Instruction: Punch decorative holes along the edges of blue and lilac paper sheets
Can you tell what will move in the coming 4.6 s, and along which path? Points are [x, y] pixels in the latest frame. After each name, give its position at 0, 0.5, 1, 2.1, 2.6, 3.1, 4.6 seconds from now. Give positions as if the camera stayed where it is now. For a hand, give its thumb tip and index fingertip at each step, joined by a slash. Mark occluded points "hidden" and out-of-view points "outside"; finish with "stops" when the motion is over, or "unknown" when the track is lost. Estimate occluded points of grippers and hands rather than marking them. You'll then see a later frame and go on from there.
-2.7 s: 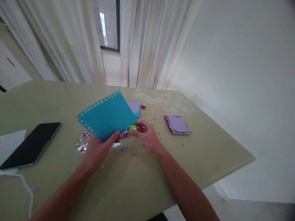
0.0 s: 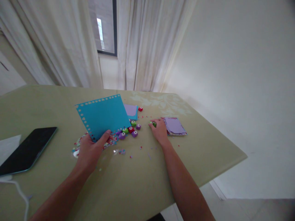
blue paper sheet with punched edges: [103, 115] [106, 116] [102, 116] [104, 117] [111, 120] [111, 120] [108, 117]
purple craft punch: [138, 127] [135, 128] [133, 129] [132, 130] hidden hidden [144, 126]
left hand: [112, 130]/[109, 134] [112, 131]/[110, 137] [111, 130]/[111, 132] [116, 132]/[116, 133] [120, 134]/[117, 135] [121, 135]/[119, 136] [112, 132]/[107, 134]
right hand: [150, 124]/[150, 121] [133, 131]/[132, 128] [128, 134]/[131, 128] [125, 136]/[130, 131] [130, 128]/[131, 129] [131, 126]/[132, 132] [131, 140]/[130, 134]

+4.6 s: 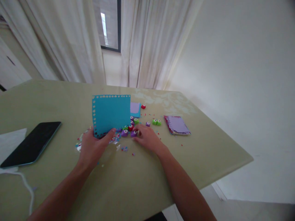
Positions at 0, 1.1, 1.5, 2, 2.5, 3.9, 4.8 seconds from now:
left hand: [116, 129]/[110, 131] [122, 130]/[118, 129] [124, 131]/[122, 133] [125, 132]/[123, 135] [125, 132]/[123, 134] stops
right hand: [134, 137]/[133, 132] [128, 137]/[131, 131] [127, 135]/[132, 132] [128, 134]/[130, 131] [130, 132]/[131, 129] [128, 135]/[132, 130] [126, 136]/[127, 133]

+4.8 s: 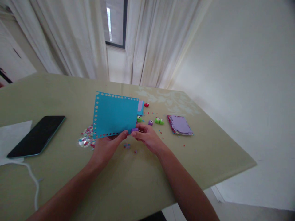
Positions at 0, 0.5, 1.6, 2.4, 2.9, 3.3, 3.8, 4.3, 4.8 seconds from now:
blue paper sheet with punched edges: [116, 114] [116, 115] [111, 114] [106, 114] [109, 114] [110, 114] [111, 114] [109, 114] [114, 114]
purple craft punch: [135, 130] [134, 130] [150, 125] hidden hidden hidden hidden hidden hidden
left hand: [128, 130]/[126, 130] [128, 130]/[127, 130] [120, 127]/[121, 132] [125, 129]/[123, 133] [125, 129]/[125, 134] stops
right hand: [130, 134]/[130, 131] [129, 132]/[130, 131] [153, 120]/[148, 116] [130, 130]/[139, 124] [129, 133]/[136, 126] [130, 134]/[136, 125] [129, 135]/[133, 126] [129, 135]/[134, 126] [129, 134]/[134, 124]

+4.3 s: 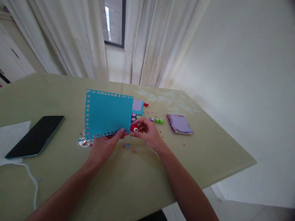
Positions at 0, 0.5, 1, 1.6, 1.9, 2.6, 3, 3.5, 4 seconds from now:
blue paper sheet with punched edges: [108, 113] [113, 114] [116, 114] [115, 116] [115, 117] [108, 115] [102, 113] [101, 112] [108, 113]
red craft punch: [134, 128] [134, 127] [132, 129] [131, 131] [137, 126] [146, 119] hidden hidden hidden
purple craft punch: [128, 130] [128, 130] [128, 130] [128, 130] [128, 130] [128, 130] [128, 130] [134, 127] [132, 126]
right hand: [129, 134]/[133, 125] [129, 134]/[134, 124] [131, 128]/[132, 130] [128, 130]/[130, 131] [126, 132]/[130, 131] [148, 122]/[143, 116] [132, 128]/[131, 122] [132, 130]/[131, 123] [129, 130]/[133, 125]

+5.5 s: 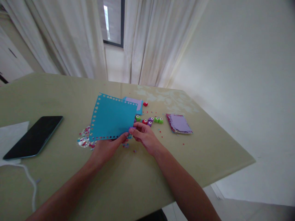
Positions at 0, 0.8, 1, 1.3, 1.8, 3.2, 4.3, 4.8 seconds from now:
blue paper sheet with punched edges: [113, 118] [107, 117] [106, 116] [106, 116] [105, 116] [108, 115] [102, 113] [103, 112]
red craft punch: [145, 122] [145, 122] [145, 122] [145, 122] [148, 122] [149, 120] [156, 122] [156, 122]
purple craft punch: [131, 130] [151, 115] [149, 117] [148, 119] [148, 119] hidden [155, 118] [155, 118]
left hand: [128, 131]/[127, 134] [125, 130]/[123, 136] [125, 129]/[123, 137] [124, 130]/[122, 138] [124, 130]/[121, 138] [122, 129]/[122, 138] [118, 125]/[119, 135] [118, 125]/[118, 133]
right hand: [128, 129]/[132, 130] [151, 118]/[150, 112] [149, 118]/[146, 114] [151, 119]/[146, 114] [148, 124]/[146, 120] [150, 122]/[147, 118] unknown

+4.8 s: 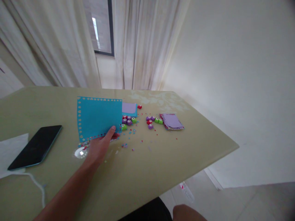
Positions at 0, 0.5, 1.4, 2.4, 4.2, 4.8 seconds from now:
blue paper sheet with punched edges: [100, 117] [101, 117] [102, 120] [106, 122] [111, 124] [104, 123]
green craft punch: [124, 127] [124, 127] [130, 124] [128, 127] [129, 129] [144, 122]
left hand: [115, 127]/[115, 135] [116, 127]/[116, 135] [118, 130]/[116, 137] [121, 130]/[119, 135] [123, 133]/[120, 135] [119, 131]/[117, 138]

